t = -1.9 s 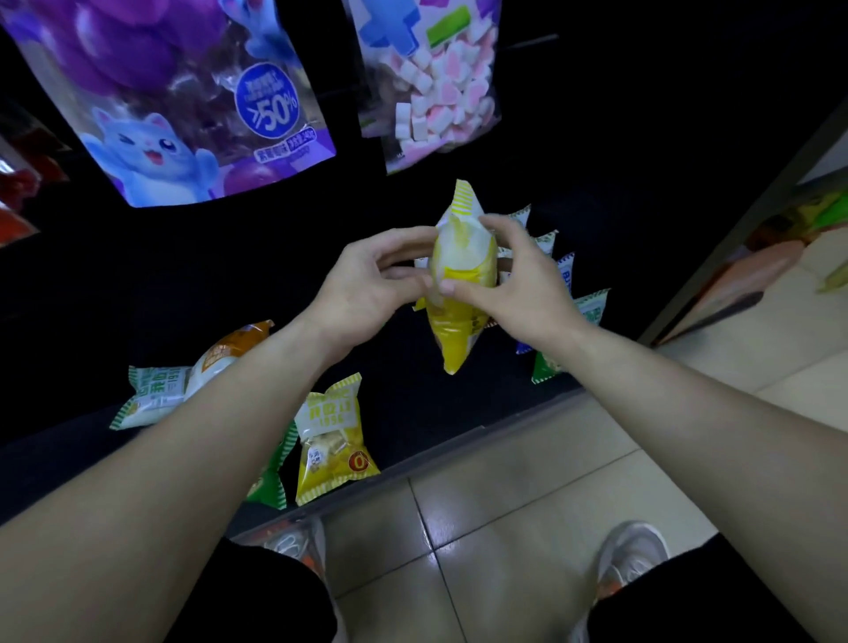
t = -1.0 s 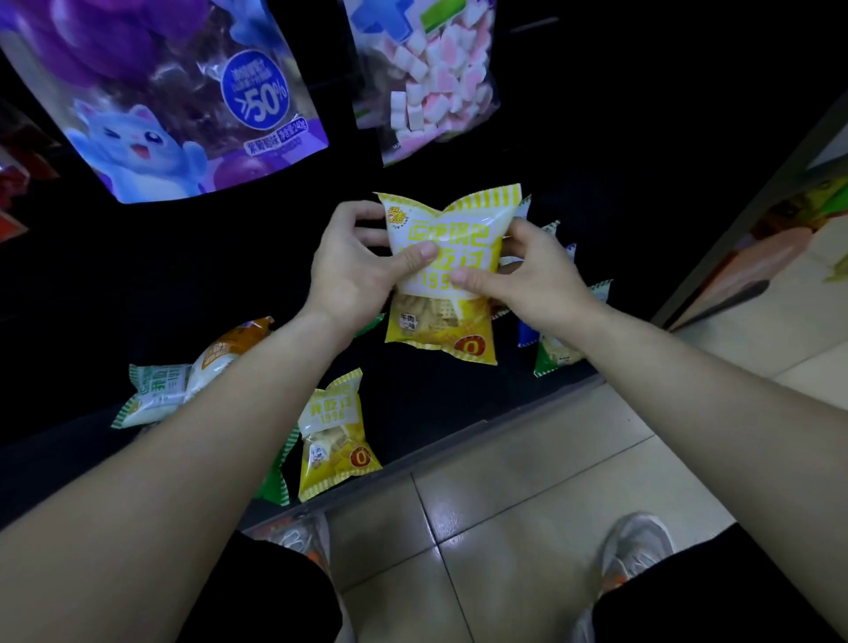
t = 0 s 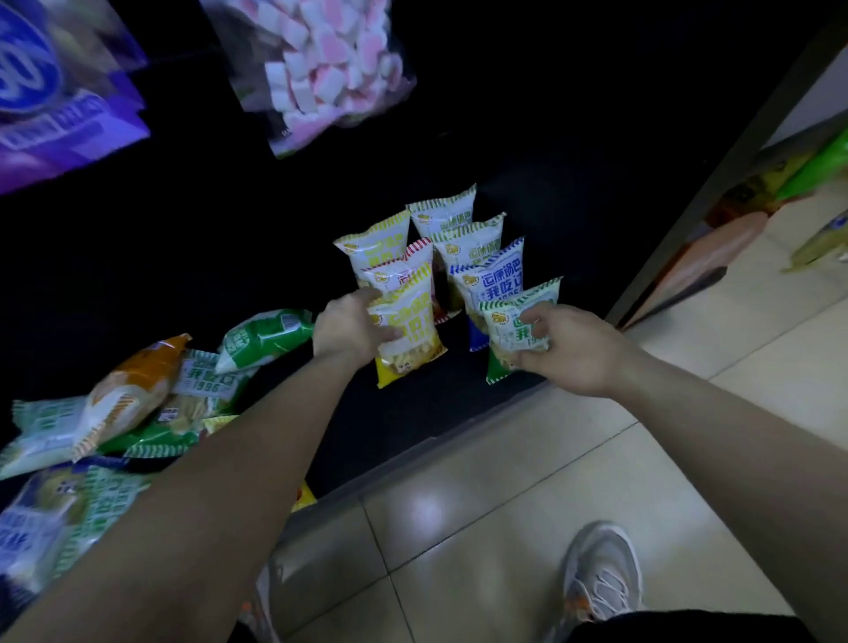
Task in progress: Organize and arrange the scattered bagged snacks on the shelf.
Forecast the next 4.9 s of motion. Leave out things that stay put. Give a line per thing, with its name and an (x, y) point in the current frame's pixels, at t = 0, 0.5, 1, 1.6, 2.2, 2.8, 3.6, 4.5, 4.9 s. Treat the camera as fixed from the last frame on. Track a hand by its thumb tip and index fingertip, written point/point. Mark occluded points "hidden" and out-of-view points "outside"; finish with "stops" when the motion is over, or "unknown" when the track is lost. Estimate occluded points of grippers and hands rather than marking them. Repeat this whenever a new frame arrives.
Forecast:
yellow snack bag: (407, 326) (431, 325) (422, 320) stops
yellow snack bag: (258, 461) (258, 461) (258, 461) (246, 470) (211, 431) (405, 373) (457, 373) (434, 369) (434, 369)
green snack bag: (265, 339) (265, 339) (265, 339) (265, 339) (265, 339) (265, 339) (265, 339) (265, 339) (250, 350)
left hand: (405, 328)/(378, 288) (428, 327)/(404, 287) (251, 400)/(236, 349) (126, 488)/(115, 431) (161, 474)/(159, 384) (410, 383)/(384, 322) (456, 375)/(429, 325) (165, 409)/(152, 367) (161, 395)/(152, 367)
right hand: (509, 353)/(521, 313) (496, 360)/(504, 322) (341, 389)/(349, 344) (209, 474)/(279, 439) (214, 463)/(228, 381) (521, 383)/(537, 344) (527, 402)/(533, 356) (279, 373)/(286, 331) (292, 368)/(262, 324)

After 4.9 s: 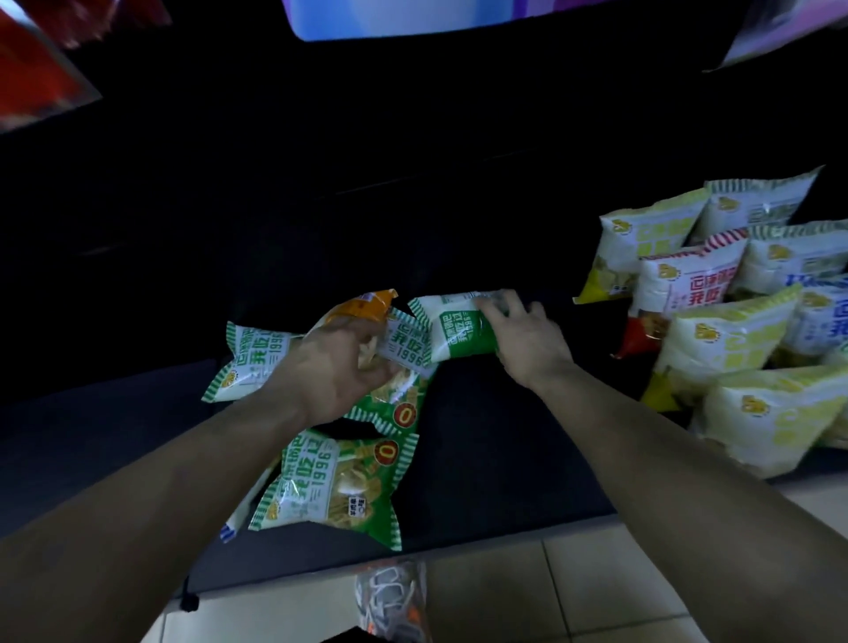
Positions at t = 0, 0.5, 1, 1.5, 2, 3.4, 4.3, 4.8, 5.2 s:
green snack bag: (461, 325) (503, 336) (517, 329) (578, 319) (549, 279) (544, 258) stops
orange snack bag: (355, 312) (355, 312) (355, 312) (355, 312) (355, 312) (355, 312) (378, 325) (706, 476) (788, 536)
left hand: (398, 363)/(382, 325) (414, 353)/(398, 316) (472, 362)/(440, 272) (574, 355)/(532, 245) (543, 292)/(527, 232) (274, 435)/(249, 365) (279, 387)/(234, 304) (686, 617)/(616, 411) outside/(708, 447)
right hand: (504, 357)/(481, 298) (531, 347)/(542, 321) (551, 376)/(553, 293) (735, 390)/(724, 293) (749, 335)/(746, 287) (426, 424)/(429, 363) (389, 307)/(395, 268) outside/(834, 397) outside

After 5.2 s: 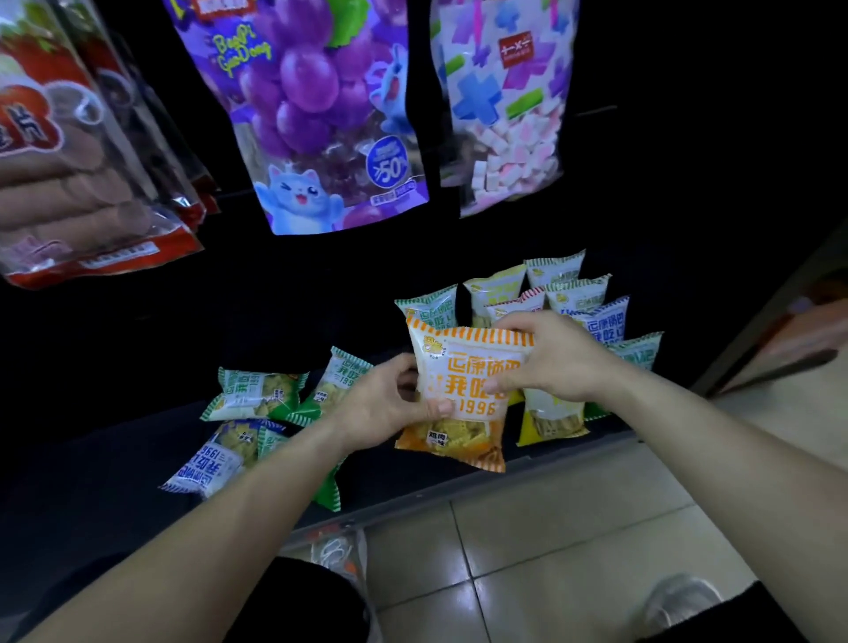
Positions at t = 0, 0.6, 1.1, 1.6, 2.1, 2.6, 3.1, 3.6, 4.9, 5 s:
orange snack bag: (464, 392) (440, 364) (452, 347) (460, 348) (451, 340) stops
green snack bag: (331, 386) (331, 386) (331, 386) (331, 386) (331, 386) (331, 386) (325, 390) (323, 374) (474, 383) (473, 379)
left hand: (458, 408)/(439, 365) (431, 368)/(416, 330) (446, 344)/(433, 314) (452, 338)/(437, 314) (410, 338)/(400, 307) (273, 423)/(260, 394) (278, 420)/(270, 394) (282, 400)/(272, 372) (458, 385)/(442, 359) (458, 380)/(442, 354)
right hand: (484, 388)/(486, 344) (487, 354)/(504, 310) (520, 367)/(523, 349) (492, 363)/(494, 344) (469, 369)/(473, 346) (370, 394)/(376, 371) (325, 405)/(358, 353) (336, 392)/(341, 339) (546, 374)/(548, 330) (545, 377)/(547, 333)

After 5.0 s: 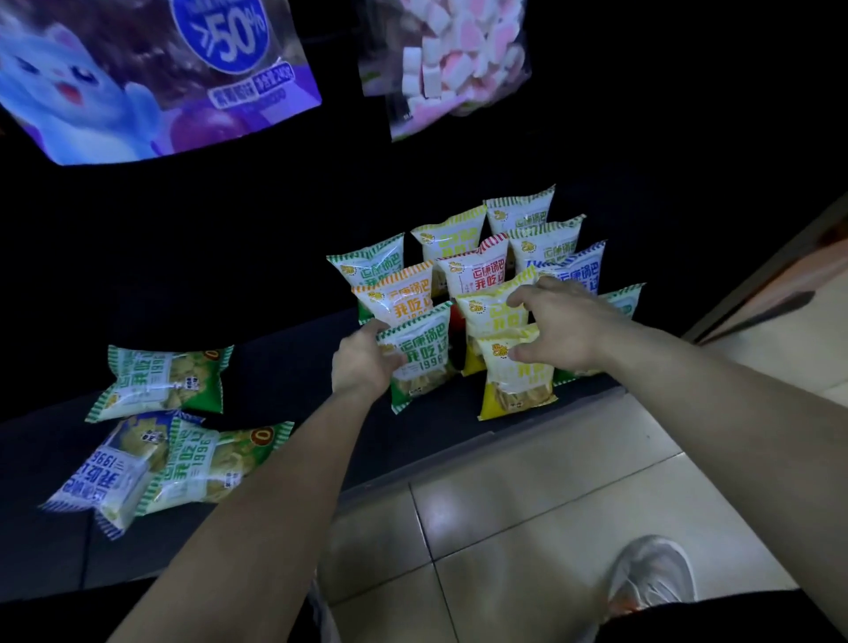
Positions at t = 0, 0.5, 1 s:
green snack bag: (420, 355) (419, 355) (391, 381)
left hand: (405, 354)/(385, 323) (401, 351)/(374, 306) (269, 420)/(252, 366)
right hand: (507, 351)/(509, 294) (485, 364)/(480, 305) (370, 388)/(369, 317)

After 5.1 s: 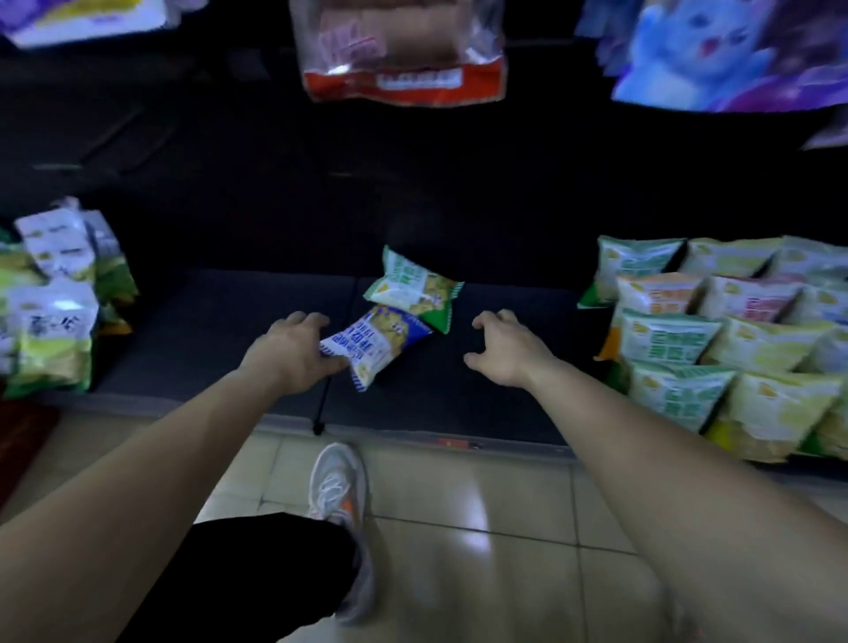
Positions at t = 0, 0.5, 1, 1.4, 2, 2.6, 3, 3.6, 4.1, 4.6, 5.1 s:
blue snack bag: (374, 342) (368, 343) (354, 353) (383, 364) (535, 294) (558, 276) (569, 273) (562, 259) stops
green snack bag: (415, 288) (415, 288) (415, 288) (415, 288) (415, 288) (415, 288) (415, 288) (415, 288) (404, 295) (409, 324) (483, 287)
left hand: (350, 361)/(323, 318) (346, 347)/(323, 316) (320, 359)/(298, 335) (351, 372)/(330, 317) (525, 305)/(514, 268) (552, 278)/(543, 241) (564, 273)/(550, 239) (493, 275)/(483, 241) (345, 325)/(337, 299) (352, 315)/(342, 287) (478, 306)/(459, 263)
right hand: (465, 356)/(476, 322) (381, 333)/(404, 308) (367, 375)/(387, 343) (408, 394)/(408, 354) (637, 315)/(647, 270) (651, 316)/(656, 281) (654, 318)/(661, 284) (577, 302)/(581, 268) (421, 299)/(425, 276) (412, 350)/(425, 302) (483, 339)/(502, 270)

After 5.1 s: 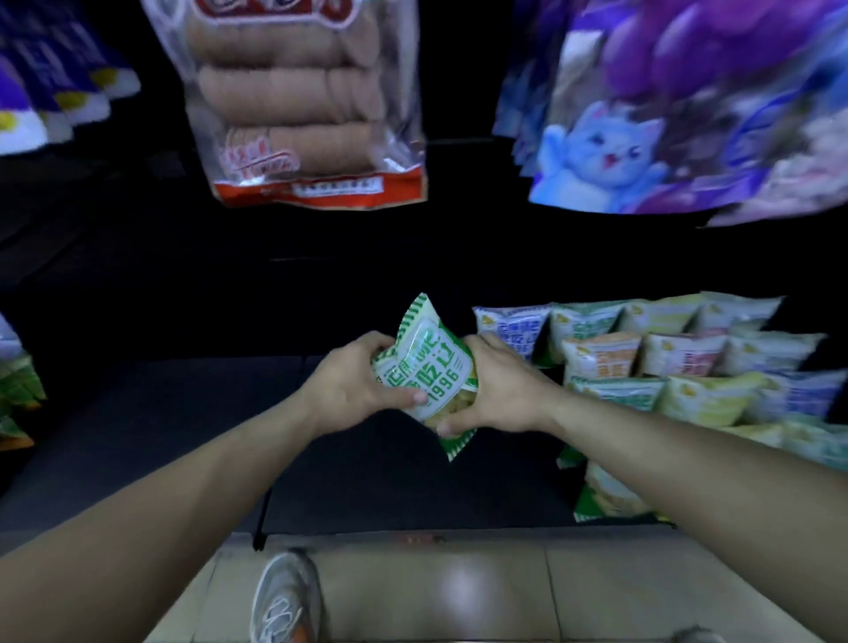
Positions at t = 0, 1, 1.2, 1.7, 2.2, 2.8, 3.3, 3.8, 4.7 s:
yellow snack bag: (742, 441) (742, 441) (742, 441) (742, 441) (742, 441) (735, 482) (713, 473) (716, 475) (726, 475)
green snack bag: (612, 491) (612, 491) (612, 491) (612, 491) (641, 475) (648, 471) (641, 471) (647, 472) (633, 467)
green snack bag: (432, 374) (524, 379) (527, 378) (516, 373) stops
left hand: (426, 400)/(404, 351) (522, 380)/(510, 334) (530, 377)/(507, 331) (679, 471)/(644, 397) (665, 489)/(643, 421) (668, 486)/(650, 418) (657, 484)/(642, 416) (666, 489)/(647, 412) (632, 409)/(610, 364)
right hand: (434, 436)/(450, 353) (698, 464)/(689, 423) (706, 458)/(695, 413) outside/(840, 410) (827, 477)/(805, 419) (759, 515)/(740, 412) (730, 496)/(718, 423) (731, 504)/(716, 423) (700, 417)/(686, 364)

